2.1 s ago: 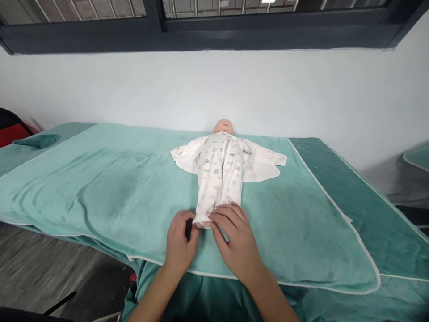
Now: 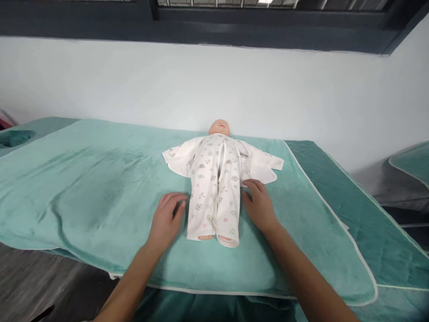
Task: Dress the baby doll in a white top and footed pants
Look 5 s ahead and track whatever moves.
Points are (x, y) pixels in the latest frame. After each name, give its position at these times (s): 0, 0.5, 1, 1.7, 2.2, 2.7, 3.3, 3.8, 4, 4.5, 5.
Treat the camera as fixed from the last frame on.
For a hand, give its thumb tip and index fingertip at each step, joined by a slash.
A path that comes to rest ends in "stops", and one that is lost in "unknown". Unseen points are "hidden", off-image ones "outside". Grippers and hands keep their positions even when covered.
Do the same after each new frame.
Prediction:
white patterned baby pants: (215, 186) (218, 184) (220, 181) (223, 184) stops
white patterned baby top: (245, 159) (245, 159) (245, 159) (246, 159) (248, 162) (248, 162) (217, 158) (220, 157) (222, 158) (222, 164) (222, 165)
left hand: (182, 203)/(187, 199) (204, 181)/(209, 175) (210, 179)/(210, 172) (196, 181)/(196, 187) (178, 169)/(182, 166) (179, 166)/(171, 161) (178, 160)/(177, 162) (234, 173)/(237, 173) (212, 152)/(216, 152) (221, 133)/(224, 137) (220, 133)/(221, 135)
right hand: (245, 191)/(239, 185) (230, 189)/(223, 184) (230, 185)/(227, 180) (246, 185)/(243, 190) (271, 176)/(273, 170) (262, 157)/(263, 158) (229, 132)/(227, 134) (227, 139)/(225, 135) (230, 137)/(228, 135) (227, 137)/(232, 141) (228, 136)/(231, 140)

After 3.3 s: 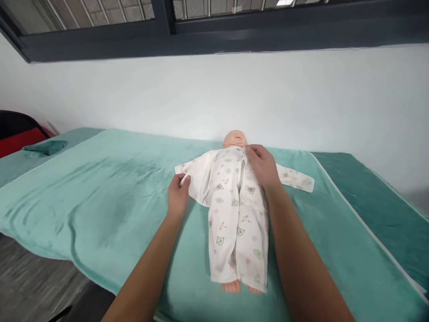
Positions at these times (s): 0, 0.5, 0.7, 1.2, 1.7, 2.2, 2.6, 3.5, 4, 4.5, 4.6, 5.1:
left hand: (189, 176)/(188, 178) (253, 200)/(256, 198) (227, 171)/(231, 171) (237, 147)/(240, 151) (236, 146)/(237, 148) (234, 147)/(237, 148) (236, 144)/(238, 145) (237, 147)/(235, 146) (240, 145)/(237, 144) (235, 153)/(236, 144) (235, 152)/(238, 146) (234, 148)/(239, 148)
right hand: (247, 148)/(244, 150) (244, 156)/(241, 150) (247, 153)/(244, 150) (243, 153)/(249, 156) (245, 149)/(248, 155) (241, 147)/(240, 151) (242, 145)/(241, 147) (239, 150)/(240, 150) (237, 151)/(239, 152) (244, 152)/(240, 151) (246, 152)/(240, 151) (244, 144)/(241, 154)

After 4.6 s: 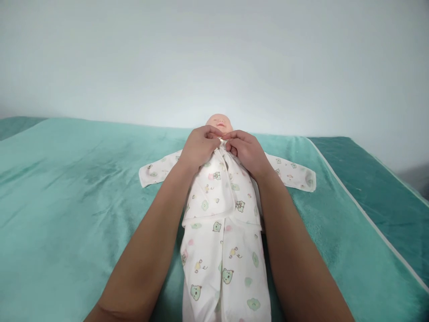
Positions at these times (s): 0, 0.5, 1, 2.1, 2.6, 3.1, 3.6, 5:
left hand: (219, 143)/(222, 135) (217, 139)/(223, 137) (211, 141)/(218, 139) (219, 149)/(219, 152) (220, 149)/(220, 152) (227, 146)/(221, 156) (221, 156)/(216, 158) (222, 176)/(222, 174)
right hand: (232, 143)/(224, 142) (230, 133)/(226, 146) (229, 143)/(225, 150) (231, 148)/(228, 152) (224, 156)/(225, 154) (224, 160)/(225, 155) (222, 162)/(225, 153) (225, 175)/(238, 176)

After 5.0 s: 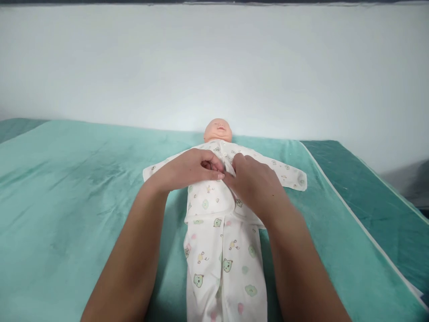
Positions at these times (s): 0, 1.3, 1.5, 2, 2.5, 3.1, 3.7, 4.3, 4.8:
left hand: (223, 176)/(222, 174) (231, 170)/(229, 172) (233, 173)/(230, 174) (229, 171)/(224, 170) (231, 174)/(222, 171) (230, 172)/(227, 163) (217, 148)/(220, 148) (220, 148)/(225, 141) (218, 150)/(226, 143)
right hand: (225, 175)/(237, 176) (233, 172)/(241, 179) (233, 165)/(239, 175) (228, 166)/(233, 184) (225, 176)/(231, 175) (225, 175)/(230, 171) (244, 154)/(245, 154) (221, 155)/(216, 146) unknown

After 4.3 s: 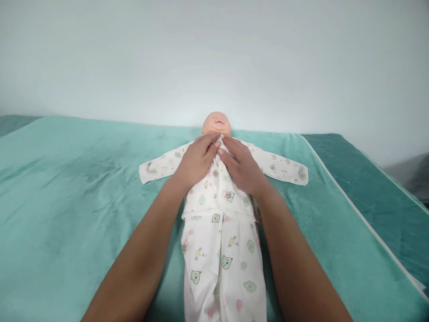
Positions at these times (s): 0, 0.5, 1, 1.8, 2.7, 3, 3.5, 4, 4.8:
white patterned baby pants: (222, 259) (222, 259) (222, 259) (222, 259) (217, 252) (215, 253) (215, 256) (217, 256) (219, 264)
left hand: (218, 141)/(223, 134) (216, 143)/(224, 136) (165, 174)/(159, 156) (138, 184)/(139, 165) outside/(212, 319) outside/(196, 311) outside outside (194, 172)/(192, 164)

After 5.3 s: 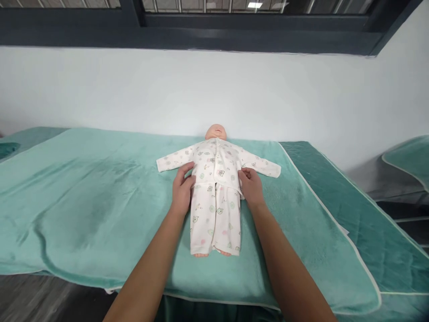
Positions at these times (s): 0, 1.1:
left hand: (195, 175)/(195, 165) (201, 185)/(207, 177)

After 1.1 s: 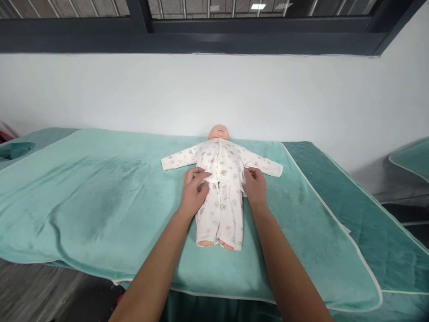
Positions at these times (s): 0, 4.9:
white patterned baby top: (221, 162) (208, 167)
baby doll: (220, 178) (210, 184)
left hand: (204, 183)/(210, 175) (156, 316)/(144, 283)
right hand: (246, 171)/(245, 171) (154, 284)/(145, 258)

